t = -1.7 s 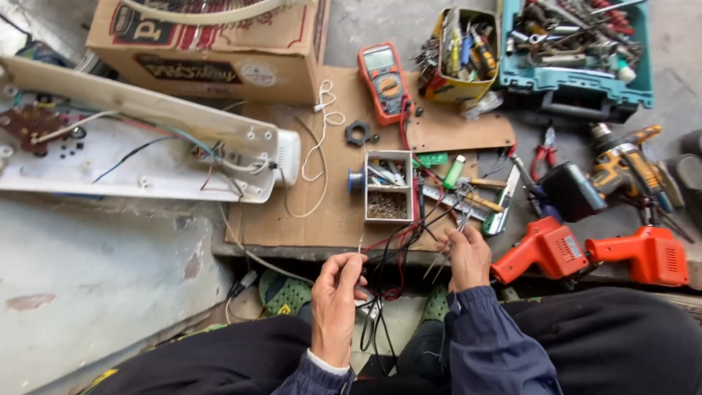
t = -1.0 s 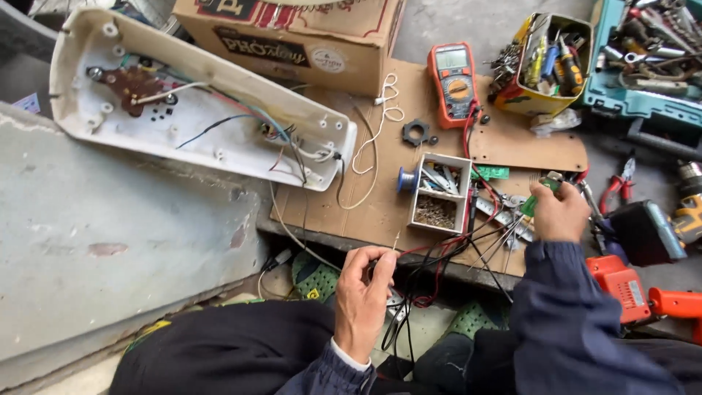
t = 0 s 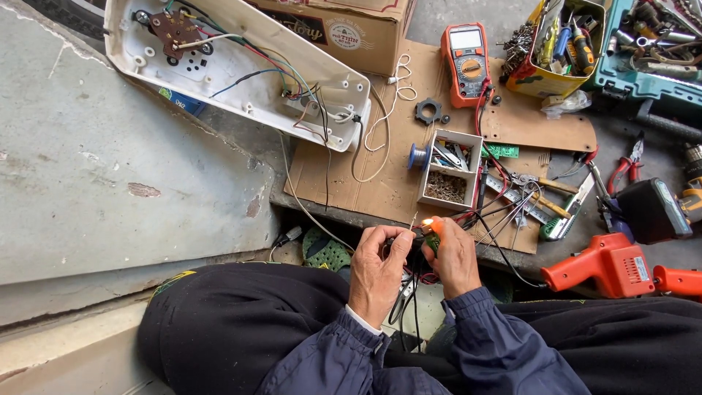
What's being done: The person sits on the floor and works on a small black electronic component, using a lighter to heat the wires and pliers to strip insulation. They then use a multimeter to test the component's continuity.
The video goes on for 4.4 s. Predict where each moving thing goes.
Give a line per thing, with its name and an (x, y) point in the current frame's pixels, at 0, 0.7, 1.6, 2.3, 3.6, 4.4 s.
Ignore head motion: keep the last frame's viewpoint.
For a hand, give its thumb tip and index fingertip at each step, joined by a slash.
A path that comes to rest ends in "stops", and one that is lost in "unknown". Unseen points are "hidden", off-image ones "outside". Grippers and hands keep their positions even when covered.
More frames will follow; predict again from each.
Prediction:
green lighter: (432, 238) (428, 239) (460, 235) (451, 254) (453, 250) (451, 248)
small black component with white wires: (391, 246) (399, 248) (400, 248) (400, 251) (413, 259) (408, 259)
left hand: (404, 232)/(407, 236) (409, 235)/(415, 241) (418, 237)/(422, 243) (417, 238)/(417, 242) (412, 236)/(425, 245) (416, 243)/(420, 241)
right hand: (434, 217)/(422, 239) (434, 221)/(423, 240) (433, 217)/(431, 223) (432, 219)/(425, 232) stops

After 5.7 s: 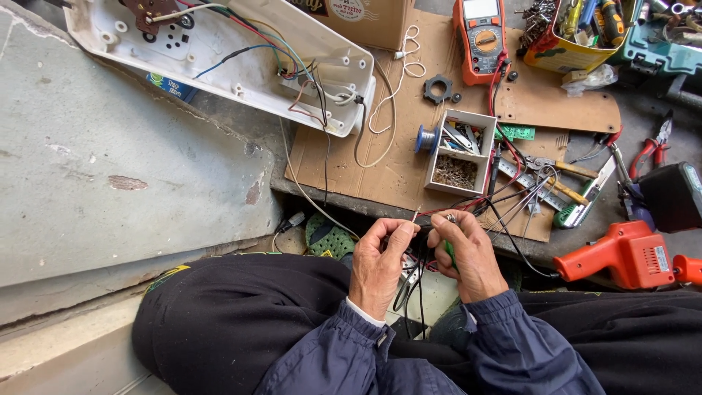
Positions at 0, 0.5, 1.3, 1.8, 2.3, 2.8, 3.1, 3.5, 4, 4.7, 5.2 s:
green lighter: (450, 241) (442, 240) (438, 238) (453, 238) (455, 221) (454, 227) (454, 227) (454, 228) (451, 231) stops
small black component with white wires: (395, 240) (392, 240) (393, 240) (394, 243) (398, 246) (417, 251) (419, 256) (405, 247) (399, 245) (393, 245) (394, 246)
left hand: (411, 224)/(416, 226) (408, 222)/(413, 227) (410, 221)/(416, 228) (416, 228)/(418, 232) (419, 230)/(415, 234) (418, 228)/(426, 241) (420, 236)/(430, 248) (417, 231)/(424, 238) (422, 232)/(420, 227) stops
right hand: (436, 217)/(436, 217) (436, 208)/(427, 235) (442, 217)/(430, 231) (454, 201)/(438, 211) (433, 210)/(433, 208) (434, 213)/(432, 214) (436, 212)/(434, 222) (436, 214)/(434, 217) (435, 216)/(432, 216) (438, 217)/(431, 217) (431, 225)/(430, 223)

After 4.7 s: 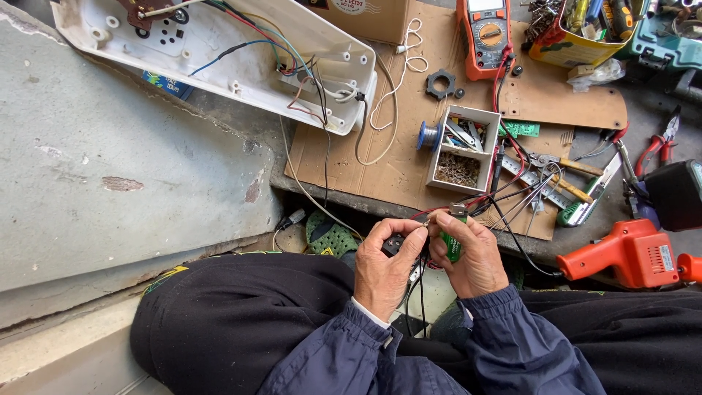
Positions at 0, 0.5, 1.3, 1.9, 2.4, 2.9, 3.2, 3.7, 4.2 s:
green lighter: (453, 234) (454, 234) (453, 233) (482, 225) (479, 228) (493, 226) (500, 208) (545, 166) (531, 164)
right hand: (440, 216)/(433, 216) (433, 224)/(431, 222) (436, 218)/(433, 219) (472, 204)/(470, 203) (468, 206)/(468, 203) (486, 203)/(493, 200) (496, 206)/(515, 192) (520, 197)/(535, 177) (438, 235)/(434, 221)

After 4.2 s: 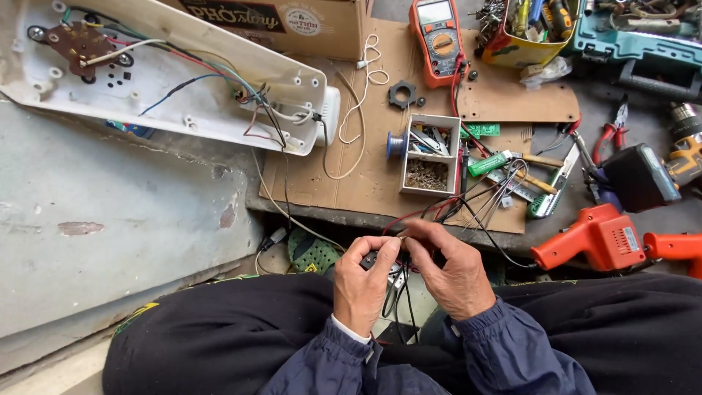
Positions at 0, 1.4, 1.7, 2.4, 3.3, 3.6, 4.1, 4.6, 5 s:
small black component with white wires: (372, 260) (374, 236) (378, 234) (384, 235) (397, 240) (400, 243) (402, 241) (396, 242) (398, 246)
left hand: (394, 243)/(396, 249) (371, 240)/(370, 211) (388, 245)/(370, 210) (394, 247)/(383, 225) (403, 250)/(393, 228) (402, 249)/(393, 231) (410, 252)/(397, 230) (394, 254)/(395, 225) (394, 253)/(399, 226)
right hand: (409, 243)/(403, 230) (387, 260)/(378, 234) (385, 271)/(376, 266) (388, 290)/(388, 295) (406, 264)/(402, 236) (411, 255)/(407, 241) (401, 261)/(402, 240) (416, 255)/(418, 237) (417, 249)/(416, 242)

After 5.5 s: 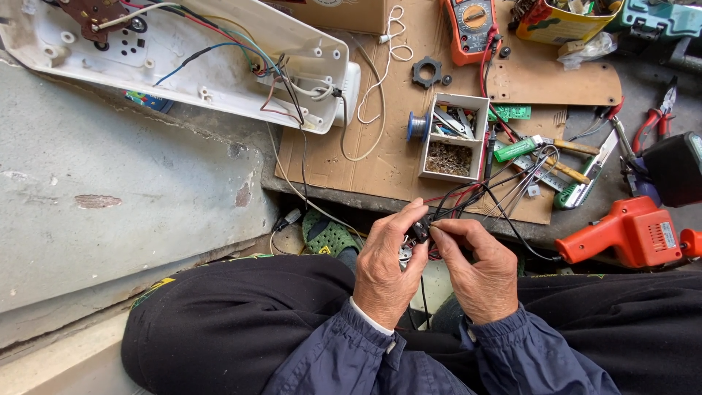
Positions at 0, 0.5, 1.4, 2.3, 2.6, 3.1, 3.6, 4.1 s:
left hand: (416, 240)/(425, 209) (427, 239)/(418, 205) (428, 237)/(408, 202) (428, 241)/(414, 201) (430, 240)/(418, 205) (429, 238)/(418, 205) (431, 239)/(421, 207) (427, 243)/(429, 213)

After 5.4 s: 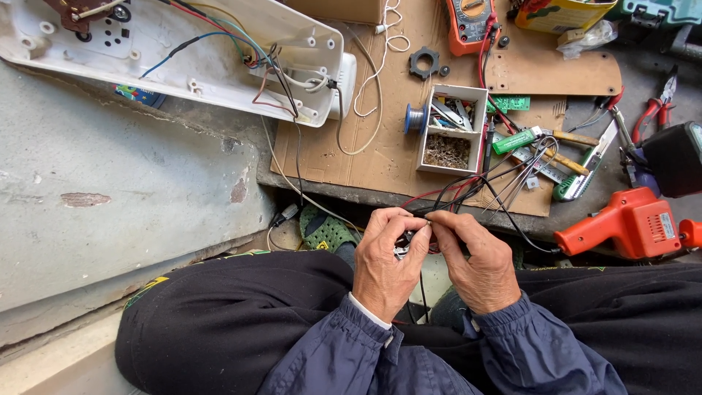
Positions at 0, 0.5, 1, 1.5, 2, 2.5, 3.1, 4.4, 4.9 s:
green lighter: (516, 140) (516, 140) (516, 140) (516, 140) (516, 140) (516, 140) (508, 140) hidden (527, 197)
small black component with white wires: (406, 237) (409, 238) (407, 239) (408, 238) (392, 232) (393, 228) (393, 230) (402, 231) (410, 236)
yellow-handled cutters: (565, 149) (565, 149) (565, 149) (565, 149) (565, 149) (565, 149) (588, 137) stops
left hand: (425, 227)/(424, 224) (427, 229)/(427, 230) (428, 231)/(429, 232) (428, 229)/(427, 233) (412, 223)/(413, 223) (404, 213)/(409, 212) (404, 217)/(408, 217) (419, 217)/(423, 218) (428, 220)/(431, 221)
right hand: (431, 227)/(428, 214) (438, 225)/(438, 216) (437, 225)/(433, 219) (437, 225)/(430, 220) (568, 219)/(543, 220) (653, 167)/(641, 163) (528, 140)/(517, 119) (502, 148)/(507, 150) (545, 129)/(550, 126)

